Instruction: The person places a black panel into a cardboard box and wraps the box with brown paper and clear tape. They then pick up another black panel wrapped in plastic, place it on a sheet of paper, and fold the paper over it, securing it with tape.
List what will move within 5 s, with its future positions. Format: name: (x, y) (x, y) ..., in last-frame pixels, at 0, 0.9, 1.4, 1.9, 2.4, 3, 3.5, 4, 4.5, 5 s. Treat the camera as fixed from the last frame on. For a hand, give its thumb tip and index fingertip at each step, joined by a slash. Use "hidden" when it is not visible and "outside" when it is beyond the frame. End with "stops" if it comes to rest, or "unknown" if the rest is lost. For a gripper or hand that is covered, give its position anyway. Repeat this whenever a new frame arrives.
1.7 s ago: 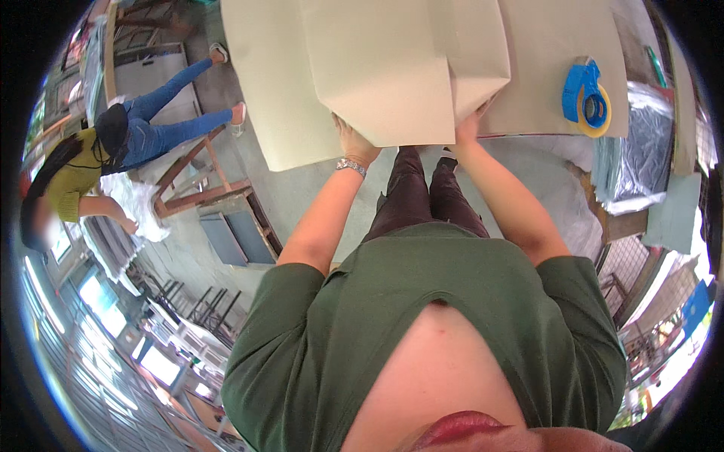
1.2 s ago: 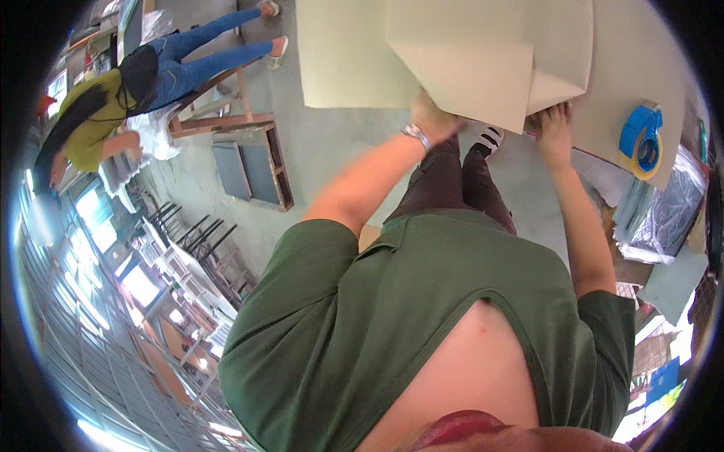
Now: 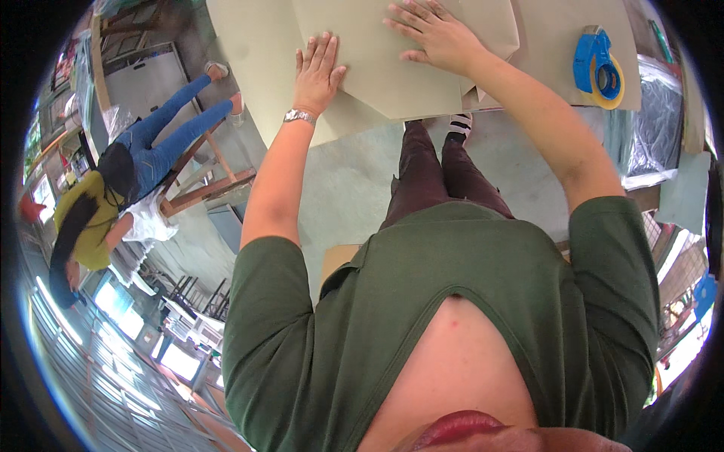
brown paper-wrapped package: (402, 45) (400, 24) (401, 4) (397, 8) outside (385, 0) (403, 2) (420, 20) outside outside
blue tape dispenser: (597, 69) (597, 69) (597, 69) (597, 69) (597, 69) (597, 69) outside (370, 21) (520, 28) (512, 28)
left hand: (345, 67)/(334, 39) (401, 58)/(409, 29) (373, 55)/(375, 43) (371, 43)/(346, 47) (369, 39)/(349, 47) (349, 49)/(315, 54) (359, 49)/(315, 58) (362, 49)/(318, 57) (362, 49)/(312, 53) (517, 63)/(502, 23)
right hand: (408, 49)/(393, 17) (502, 63)/(521, 44) (451, 26)/(446, 28) (335, 80)/(329, 76) (470, 41)/(454, 20) (439, 12)/(437, 5) outside (360, 43)/(357, 21) (547, 40)/(528, 19) (523, 34)/(528, 24)

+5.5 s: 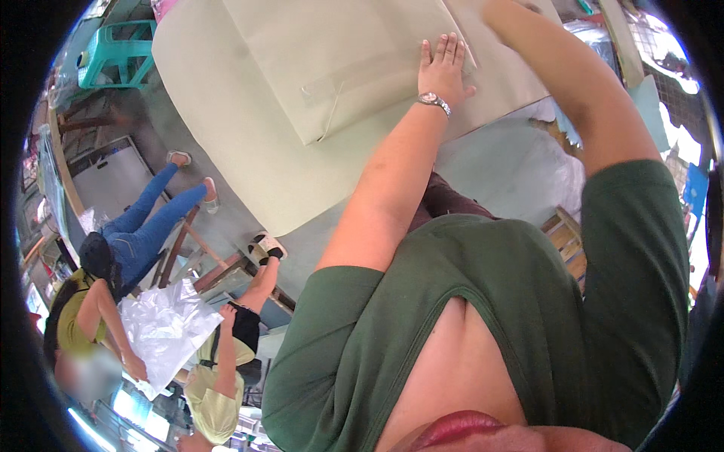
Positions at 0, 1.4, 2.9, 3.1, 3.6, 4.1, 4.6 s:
brown paper-wrapped package: (345, 56) (354, 56) (361, 48) (353, 46) (346, 50) (352, 51) (378, 49)
left hand: (475, 87)/(463, 43) (224, 45)/(219, 49) (341, 143)/(329, 124) (358, 137)/(339, 117) (377, 163)/(365, 148) (310, 116)/(318, 113) (311, 115)/(301, 102)
right hand: (534, 53)/(530, 40) (444, 102)/(439, 100) (425, 141)/(414, 122) (464, 93)/(451, 77) (445, 123)/(438, 102) (443, 52)/(430, 68) (416, 62)/(409, 43)

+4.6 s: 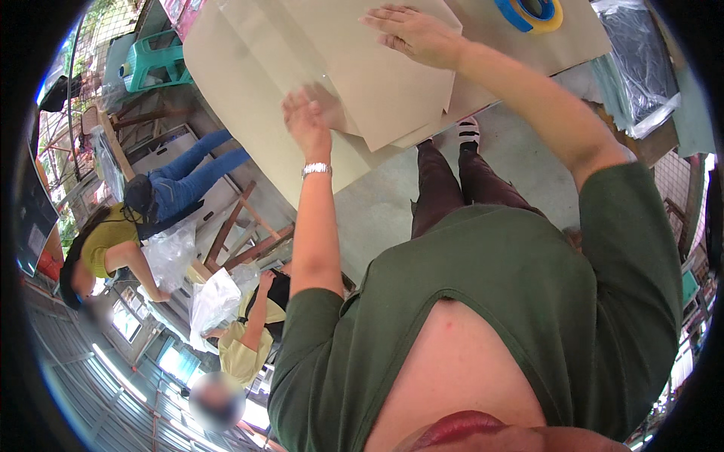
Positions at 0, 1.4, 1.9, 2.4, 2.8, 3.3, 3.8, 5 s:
brown paper-wrapped package: (345, 51) (344, 36) (332, 23) (326, 36) (340, 28) (333, 22) (344, 31) (337, 28)
blue tape dispenser: (528, 12) (528, 12) (528, 12) (528, 12) (528, 12) (528, 12) (528, 12) (336, 46)
left hand: (315, 113)/(307, 103) (376, 83)/(375, 53) (344, 80)/(349, 62) (333, 81)/(335, 83) (330, 80)/(335, 80) (330, 75)/(326, 82) (330, 96)/(307, 111) (331, 86)/(307, 104)
right hand: (388, 54)/(379, 36) (442, 93)/(456, 85) (386, 39)/(384, 47) (371, 55)/(365, 59) (333, 116)/(329, 113) (377, 44)/(353, 36) (339, 70)/(317, 61) (334, 62)/(310, 56)

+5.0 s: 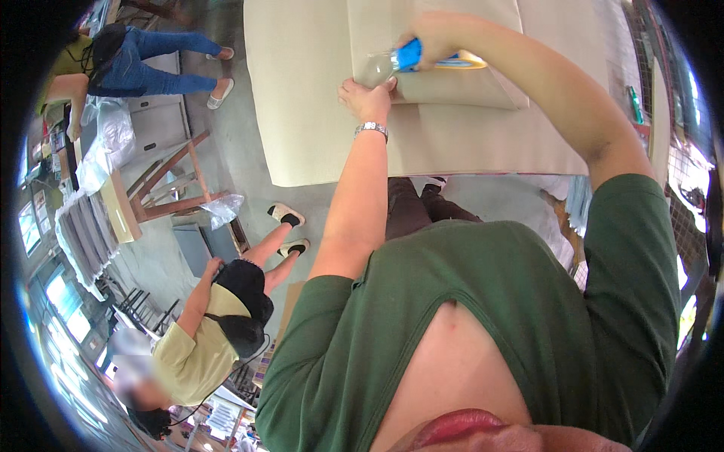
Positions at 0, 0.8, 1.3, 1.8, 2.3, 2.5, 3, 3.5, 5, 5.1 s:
brown paper-wrapped package: (436, 40) (433, 35) (429, 26) (481, 55) (434, 92) (414, 113) (440, 157) (475, 291) (546, 451) (540, 451)
blue tape dispenser: (436, 56) (580, 73) (577, 84) stops
left hand: (390, 82)/(352, 83) (429, 78)/(419, 49) (372, 69)/(342, 63) (419, 148)/(407, 143) outside outside outside/(394, 9) (513, 193)/(508, 192) (563, 442)/(559, 442) (560, 440)/(556, 439)
right hand: (433, 70)/(405, 47) (557, 77)/(566, 60) (506, 53)/(532, 72) (563, 84)/(570, 77) (565, 239)/(568, 205) (529, 209)/(516, 199) (514, 258)/(504, 243) (461, 344)/(460, 339) outside outside

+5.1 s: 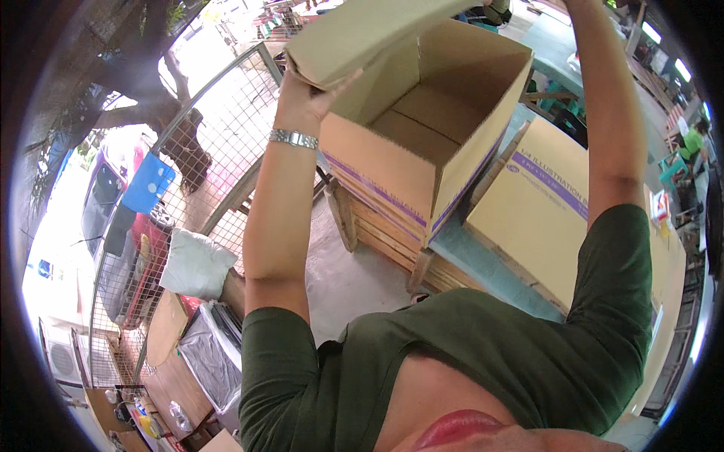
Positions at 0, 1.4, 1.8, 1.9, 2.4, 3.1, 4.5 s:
brown paper-wrapped package: (373, 28) (425, 129) (425, 129) (425, 129) hidden hidden hidden
open cardboard box with purple stripes: (421, 130) (421, 130) (417, 125) (421, 128) (403, 135) (397, 158) (397, 158)
left hand: (296, 52)/(320, 44) (294, 176)/(300, 170) (371, 193)/(382, 197) (369, 193)/(375, 197) (386, 287)/(388, 280) outside (217, 438)/(222, 432)
right hand: outside (477, 73)/(484, 76) (532, 76)/(524, 98) (536, 79)/(526, 101) (508, 65)/(502, 61) outside (209, 388)/(213, 384)

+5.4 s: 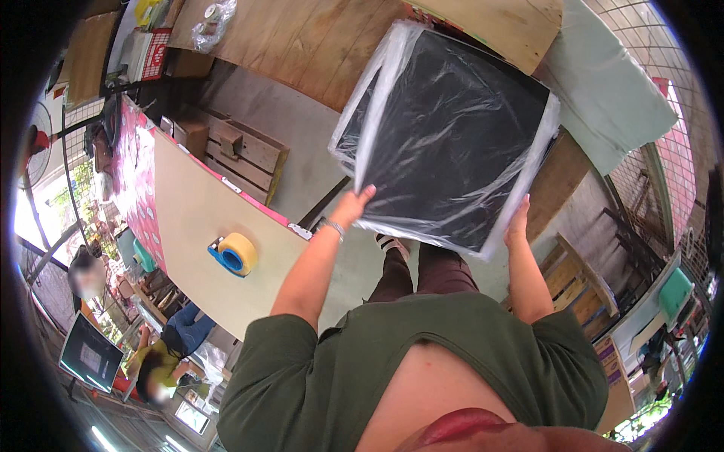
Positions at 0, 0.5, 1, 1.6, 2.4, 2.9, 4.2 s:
bundle of plastic-wrapped black panels: (455, 141) (466, 167) (436, 212) (218, 348) (208, 367) (205, 358) (212, 366)
left hand: (377, 188)/(367, 197) (410, 191)/(409, 193) (379, 242)/(374, 243) (257, 343)/(260, 329) (222, 375)/(195, 373) (221, 377)/(197, 374) (220, 384)/(207, 380)
right hand: (528, 196)/(513, 196) (528, 184)/(523, 186) (518, 236)/(525, 227) (224, 413)/(194, 409) (194, 390)/(178, 382) (187, 361)/(181, 342) (184, 348)/(174, 337)

